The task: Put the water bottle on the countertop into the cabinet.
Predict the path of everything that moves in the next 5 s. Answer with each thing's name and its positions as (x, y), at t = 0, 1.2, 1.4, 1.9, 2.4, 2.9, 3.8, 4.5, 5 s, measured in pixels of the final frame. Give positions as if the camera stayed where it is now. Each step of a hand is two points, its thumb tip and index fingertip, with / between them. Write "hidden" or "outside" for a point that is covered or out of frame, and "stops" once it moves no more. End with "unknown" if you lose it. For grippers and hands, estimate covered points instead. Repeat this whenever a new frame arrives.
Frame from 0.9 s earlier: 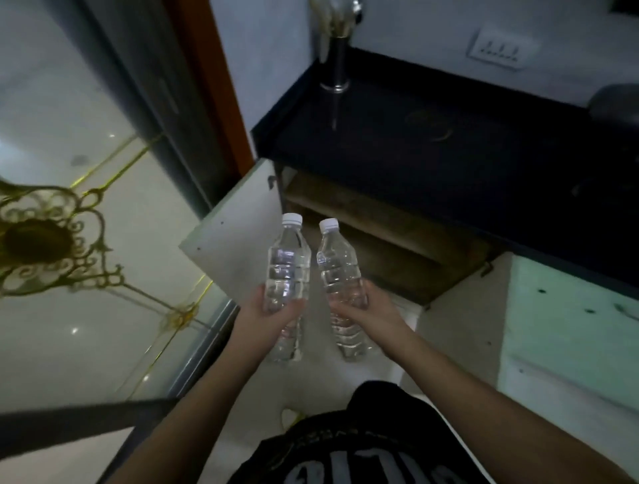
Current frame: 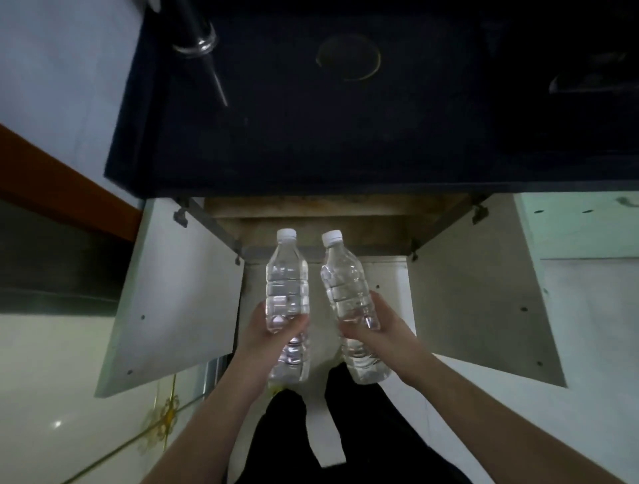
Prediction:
clear water bottle with white cap: (288, 307) (309, 215) (311, 209) (314, 205) (311, 202) (308, 195) (317, 191) (323, 176) (324, 173)
clear water bottle with white cap: (351, 306) (342, 219) (342, 213) (338, 204) (337, 201) (345, 189) (343, 184) (347, 177) (346, 169)
left hand: (308, 318)/(296, 305) (318, 231)/(311, 208) (319, 229)/(309, 200) (323, 218)/(311, 193) (320, 213)/(310, 193) (322, 208)/(307, 195) (329, 205)/(320, 186) (322, 189)/(318, 174) (322, 185)/(317, 166)
right hand: (339, 325)/(348, 296) (337, 232)/(350, 213) (339, 225)/(355, 206) (330, 208)/(351, 190) (327, 211)/(342, 187) (335, 202)/(355, 181) (327, 203)/(350, 172) (346, 192)/(356, 172) (352, 183)/(358, 164)

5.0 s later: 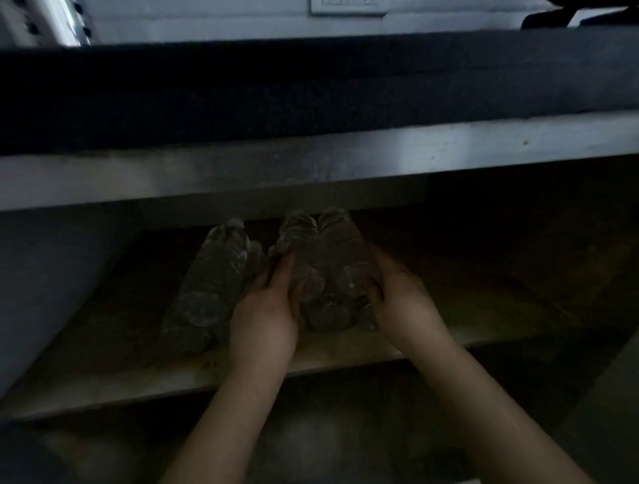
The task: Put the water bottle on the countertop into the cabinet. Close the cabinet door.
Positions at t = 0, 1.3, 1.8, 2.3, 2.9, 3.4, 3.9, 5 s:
pale green cabinet door: (607, 431) (607, 431) (607, 431) outside outside outside outside hidden

